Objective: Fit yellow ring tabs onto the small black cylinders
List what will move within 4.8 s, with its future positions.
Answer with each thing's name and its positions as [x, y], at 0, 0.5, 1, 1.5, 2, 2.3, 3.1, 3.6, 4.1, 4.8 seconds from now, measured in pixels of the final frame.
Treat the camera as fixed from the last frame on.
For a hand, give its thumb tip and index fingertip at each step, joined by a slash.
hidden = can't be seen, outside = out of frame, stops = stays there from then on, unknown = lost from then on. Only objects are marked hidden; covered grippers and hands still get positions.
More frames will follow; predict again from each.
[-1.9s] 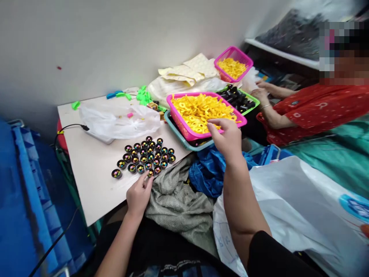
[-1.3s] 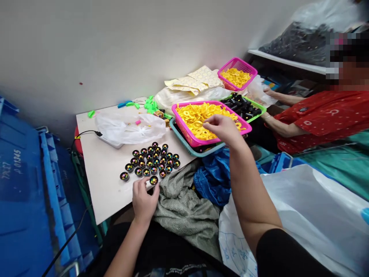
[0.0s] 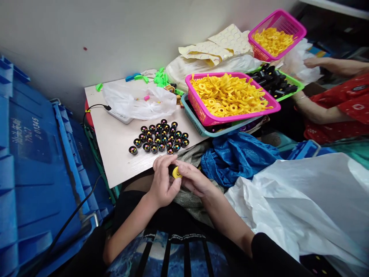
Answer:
yellow ring tab: [177, 172] [179, 173] [184, 177] hidden hidden hidden hidden hidden hidden hidden
small black cylinder: [133, 150] [133, 150] [133, 150] [133, 150] [127, 153] [133, 152] [163, 161] [168, 164] [163, 170] [171, 177]
yellow ring tab: hidden hidden hidden hidden hidden hidden hidden [173, 159] [168, 167] [176, 180]
left hand: [179, 177]/[177, 158] [179, 180]/[183, 163] [190, 186]/[187, 167] [135, 153]/[123, 145] [132, 154]/[125, 151] [136, 156]/[133, 149] [161, 164]/[166, 155] [168, 167]/[173, 157] [169, 171]/[170, 158] [178, 182]/[177, 159]
right hand: [178, 166]/[169, 164] [195, 162]/[174, 169] [185, 170]/[174, 159] [216, 148]/[214, 146] [208, 103]/[202, 103] [208, 100]/[207, 99] [228, 93]/[229, 93] [182, 167]/[182, 170] [180, 181]/[175, 184] [176, 172]/[165, 169]

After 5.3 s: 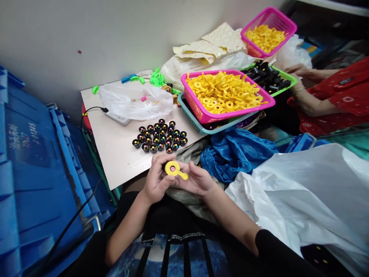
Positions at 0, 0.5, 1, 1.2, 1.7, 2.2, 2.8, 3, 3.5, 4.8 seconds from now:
small black cylinder: [171, 174] [171, 173] [196, 158] [206, 167] hidden hidden hidden hidden hidden hidden
yellow ring tab: [177, 175] [179, 172] [203, 161] [201, 162] hidden hidden hidden hidden hidden hidden
small black cylinder: [136, 143] [136, 143] [136, 143] [136, 143] [129, 142] [161, 156] [164, 164] [167, 166] [165, 167] [203, 168]
yellow ring tab: hidden hidden hidden hidden hidden [176, 147] [166, 163] [171, 167] [169, 166] [198, 166]
right hand: [189, 161]/[167, 167] [179, 165]/[168, 158] [203, 156]/[197, 148] [206, 155]/[206, 156] [212, 104]/[205, 103] [181, 145]/[169, 139] [169, 161]/[171, 153] [171, 164]/[162, 160] [185, 158]/[169, 163] [200, 163]/[199, 160]

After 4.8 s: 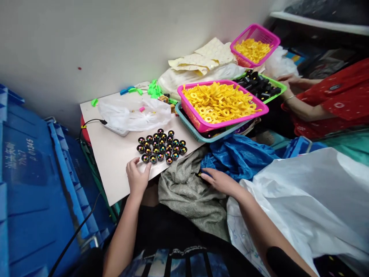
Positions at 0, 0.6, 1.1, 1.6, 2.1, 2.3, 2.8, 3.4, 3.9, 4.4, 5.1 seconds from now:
small black cylinder: [145, 158] [137, 159] [165, 167] [167, 176] [169, 178] [169, 179] [167, 180] [166, 178] [166, 178] [207, 179] [210, 173]
yellow ring tab: hidden hidden [179, 170] [171, 173] [174, 179] [174, 178] [175, 179] [175, 177] [173, 177] [201, 176] hidden
left hand: [147, 162]/[139, 158] [141, 160]/[135, 156] [164, 172]/[167, 157] [174, 179]/[173, 164] [176, 184]/[171, 162] [177, 184]/[170, 162] [179, 190]/[177, 172] [178, 186]/[176, 170] [178, 186]/[177, 169] [146, 160]/[147, 157] [154, 162]/[148, 157]
right hand: [202, 172]/[201, 169] [206, 116]/[206, 115] [178, 162]/[178, 162] [172, 167]/[176, 171] [175, 173]/[165, 171] [174, 171]/[164, 169] [185, 169]/[166, 171] [178, 175]/[167, 170] [174, 178]/[165, 169] [205, 171]/[204, 169] [211, 168]/[210, 165]

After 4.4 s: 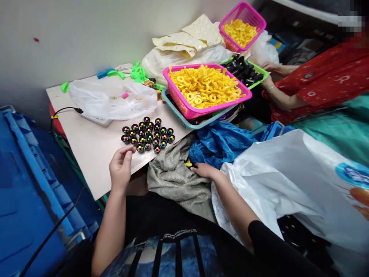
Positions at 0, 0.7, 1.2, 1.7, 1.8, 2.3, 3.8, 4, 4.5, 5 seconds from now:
small black cylinder: [140, 148] [140, 148] [135, 151] [138, 153] [141, 151] [154, 161] [156, 168] [156, 171] [198, 158] hidden
yellow ring tab: hidden hidden hidden hidden hidden [164, 152] [164, 167] [164, 169] [194, 155] hidden
left hand: [130, 151]/[131, 148] [140, 153]/[133, 148] [139, 152]/[133, 147] [141, 155]/[137, 146] [141, 156]/[138, 146] [154, 167]/[157, 153] [170, 177]/[167, 160] [171, 179]/[166, 162] [153, 155]/[150, 152] [159, 152]/[151, 148]
right hand: [192, 159]/[191, 157] [198, 155]/[197, 153] [201, 102]/[196, 101] [196, 100]/[195, 98] [196, 93]/[195, 94] [165, 154]/[164, 148] [168, 162]/[154, 156] [164, 166]/[155, 157] [193, 158]/[193, 149] [196, 98]/[195, 98]

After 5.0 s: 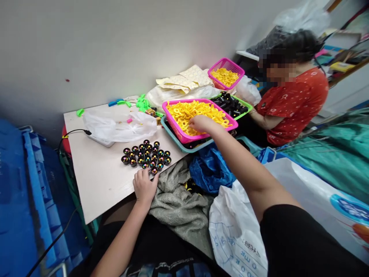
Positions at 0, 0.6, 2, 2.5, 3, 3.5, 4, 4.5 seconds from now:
small black cylinder: [154, 172] [156, 178] [157, 193] [153, 194] [160, 198] hidden hidden hidden
yellow ring tab: hidden [198, 130] [161, 194] [162, 192] [168, 198] hidden hidden hidden
small black cylinder: [145, 166] [145, 166] [145, 166] [145, 166] [145, 166] [145, 166] [140, 170] [142, 176]
left hand: [156, 173]/[150, 170] [158, 183]/[155, 173] [164, 199]/[164, 180] [168, 205]/[165, 185] [171, 208]/[169, 189] [148, 169]/[141, 166] [143, 171]/[137, 168] [145, 178]/[140, 173]
right hand: [191, 127]/[190, 126] [186, 133]/[186, 132] [161, 190]/[154, 183] [164, 187]/[153, 180] [169, 194]/[165, 179] [200, 142]/[198, 140] [188, 127]/[184, 125] [189, 123]/[195, 123]

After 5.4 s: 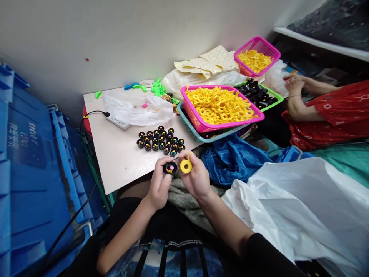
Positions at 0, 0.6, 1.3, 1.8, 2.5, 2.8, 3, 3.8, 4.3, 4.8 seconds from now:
small black cylinder: [170, 168] [169, 168] [172, 170] [170, 175] hidden hidden hidden hidden hidden hidden
yellow ring tab: [186, 166] [173, 168] [175, 173] [178, 176] hidden hidden hidden hidden hidden hidden
small black cylinder: [166, 151] [166, 151] [166, 151] [166, 151] [166, 151] [166, 151] [164, 150] [170, 167] [167, 178] [169, 177]
yellow ring tab: hidden hidden hidden hidden hidden hidden hidden [176, 166] [170, 177] [172, 180]
left hand: [168, 174]/[172, 160] [171, 175]/[176, 161] [176, 178]/[175, 158] [182, 187]/[178, 169] [166, 154]/[162, 150] [167, 152]/[163, 148] [165, 152]/[161, 149] [173, 172]/[174, 161] [169, 178]/[173, 171] [175, 184]/[175, 168]
right hand: [191, 152]/[183, 158] [173, 165]/[177, 165] [179, 166]/[167, 166] [178, 174]/[168, 164] [216, 159]/[213, 155] [220, 115]/[218, 117] [219, 118]/[218, 118] [179, 165]/[187, 170] [175, 167]/[174, 167] [172, 174]/[166, 173]

